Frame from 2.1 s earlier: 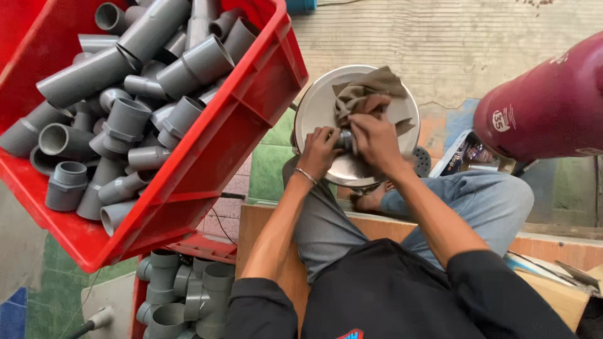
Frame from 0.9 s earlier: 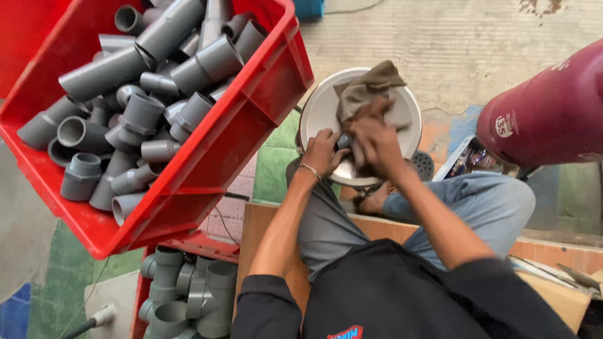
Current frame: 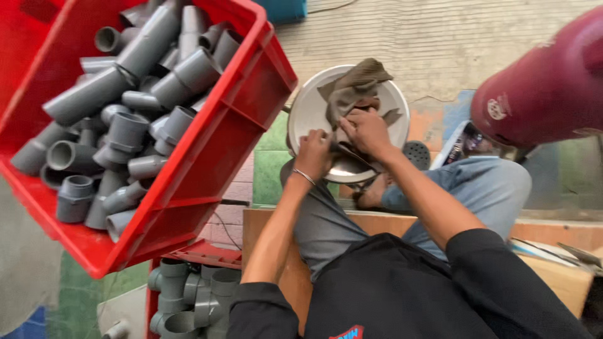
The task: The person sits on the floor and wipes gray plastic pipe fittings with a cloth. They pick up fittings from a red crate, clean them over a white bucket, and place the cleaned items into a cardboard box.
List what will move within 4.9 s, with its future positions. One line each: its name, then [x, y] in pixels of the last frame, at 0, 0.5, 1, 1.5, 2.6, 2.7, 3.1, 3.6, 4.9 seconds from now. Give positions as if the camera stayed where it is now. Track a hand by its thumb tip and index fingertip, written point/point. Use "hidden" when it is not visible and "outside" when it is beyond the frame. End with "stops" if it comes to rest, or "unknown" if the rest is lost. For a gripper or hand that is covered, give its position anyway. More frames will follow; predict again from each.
brown cloth rag: [355, 94] [358, 95] [354, 95] [356, 99] [357, 96] [353, 97] [375, 107] [381, 102] [364, 101]
left hand: [333, 156]/[333, 136] [338, 158]/[336, 135] [339, 159]/[334, 140] [327, 156]/[332, 139] [340, 157]/[336, 136] [337, 155]/[331, 135] [336, 138]/[322, 138] [335, 145]/[318, 130] [329, 150]/[333, 133]
right hand: [338, 120]/[344, 125] [342, 123]/[349, 131] [342, 123]/[344, 126] [345, 122]/[347, 126] [351, 116]/[355, 126] [346, 126]/[349, 133] [349, 135]/[354, 129] [376, 126]/[375, 116] [339, 124]/[334, 121]

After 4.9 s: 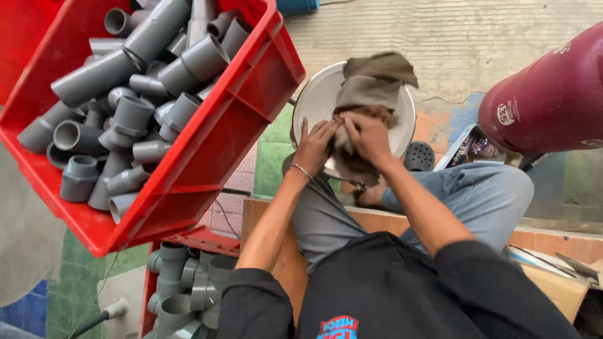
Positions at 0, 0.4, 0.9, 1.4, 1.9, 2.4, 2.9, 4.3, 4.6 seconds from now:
brown cloth rag: [371, 96] [366, 98] [368, 103] [366, 96] [364, 93] [362, 88] [360, 88] [357, 86] [356, 82]
gray threaded pipe fitting: hidden [335, 136] [333, 139] [333, 132] [334, 128] [330, 124] [332, 126] [329, 121] [328, 128]
left hand: [334, 143]/[338, 126] [338, 148]/[330, 129] [332, 152]/[326, 133] [334, 146]/[329, 123] [338, 142]/[328, 117] [332, 133]/[324, 118] [337, 139]/[327, 116] [333, 133]/[323, 115] [324, 121]/[319, 121]
right hand: [344, 117]/[339, 115] [363, 143]/[344, 130] [353, 146]/[345, 131] [353, 132]/[342, 122] [351, 124]/[338, 118] [349, 116]/[337, 114] [354, 115]/[337, 116] [351, 117]/[337, 106] [346, 109]/[334, 111]

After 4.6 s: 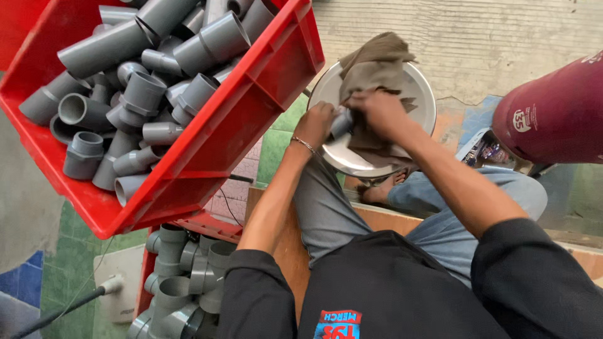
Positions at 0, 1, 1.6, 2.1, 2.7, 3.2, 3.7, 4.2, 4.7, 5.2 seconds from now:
brown cloth rag: [377, 77] [373, 77] [381, 90] [380, 96] [384, 96] [397, 95] [397, 95] [393, 95] [385, 103] [387, 105]
left hand: [338, 115]/[333, 114] [344, 137]/[341, 111] [353, 135]/[353, 117] [351, 131]/[347, 115] [358, 132]/[341, 110] [348, 127]/[336, 121] [342, 122]/[339, 103] [343, 118]/[336, 105] [352, 115]/[340, 103] [337, 113]/[340, 104]
right hand: [363, 105]/[350, 106] [368, 111]/[351, 108] [375, 131]/[363, 117] [370, 142]/[362, 134] [368, 133]/[369, 116] [363, 115]/[369, 103] [365, 115]/[368, 109] [361, 109]/[361, 106] [355, 133]/[357, 129] [354, 126]/[357, 124]

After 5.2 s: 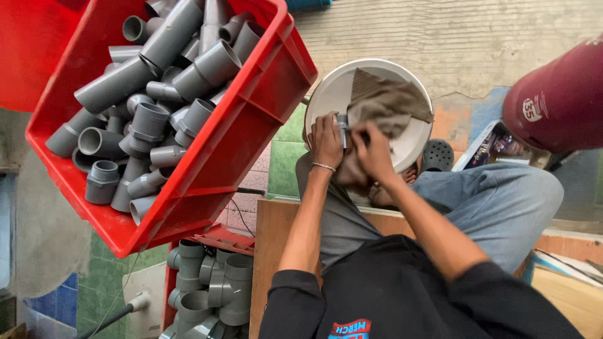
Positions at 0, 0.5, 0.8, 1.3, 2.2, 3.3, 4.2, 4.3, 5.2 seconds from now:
brown cloth rag: [382, 109] [377, 108] [374, 105] [378, 108] [371, 75] [369, 92] [387, 111] stops
gray threaded pipe fitting: [341, 129] [334, 129] [336, 129] [338, 129] [341, 123] [311, 119] [95, 177] [99, 178] hidden
left hand: [335, 122]/[337, 112] [340, 121]/[330, 119] [332, 118]/[328, 117] [326, 116]/[331, 113] [335, 137]/[328, 116] [309, 136]/[301, 114] [107, 192]/[81, 172] [110, 193]/[88, 176] [289, 124]/[279, 112]
right hand: [352, 133]/[354, 130] [349, 130]/[351, 127] [349, 135]/[351, 133] [350, 141]/[353, 138] [353, 132]/[344, 107] [339, 123]/[304, 104] [126, 182]/[110, 168] [121, 174]/[116, 169] [299, 137]/[277, 113]

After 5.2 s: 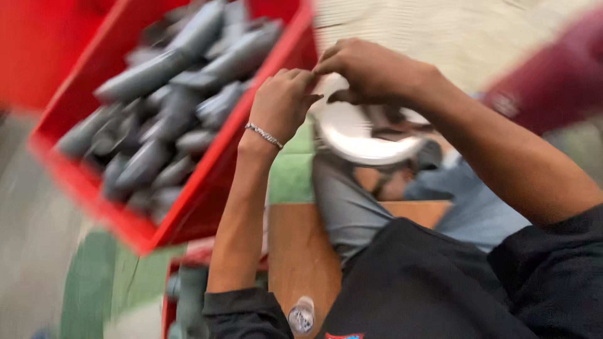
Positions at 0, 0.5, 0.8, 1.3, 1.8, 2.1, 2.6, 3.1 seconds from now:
left hand: [321, 97]/[311, 86] [593, 174]/outside outside outside outside [601, 261]/outside outside outside
right hand: [333, 104]/[314, 82] outside outside outside outside outside outside outside

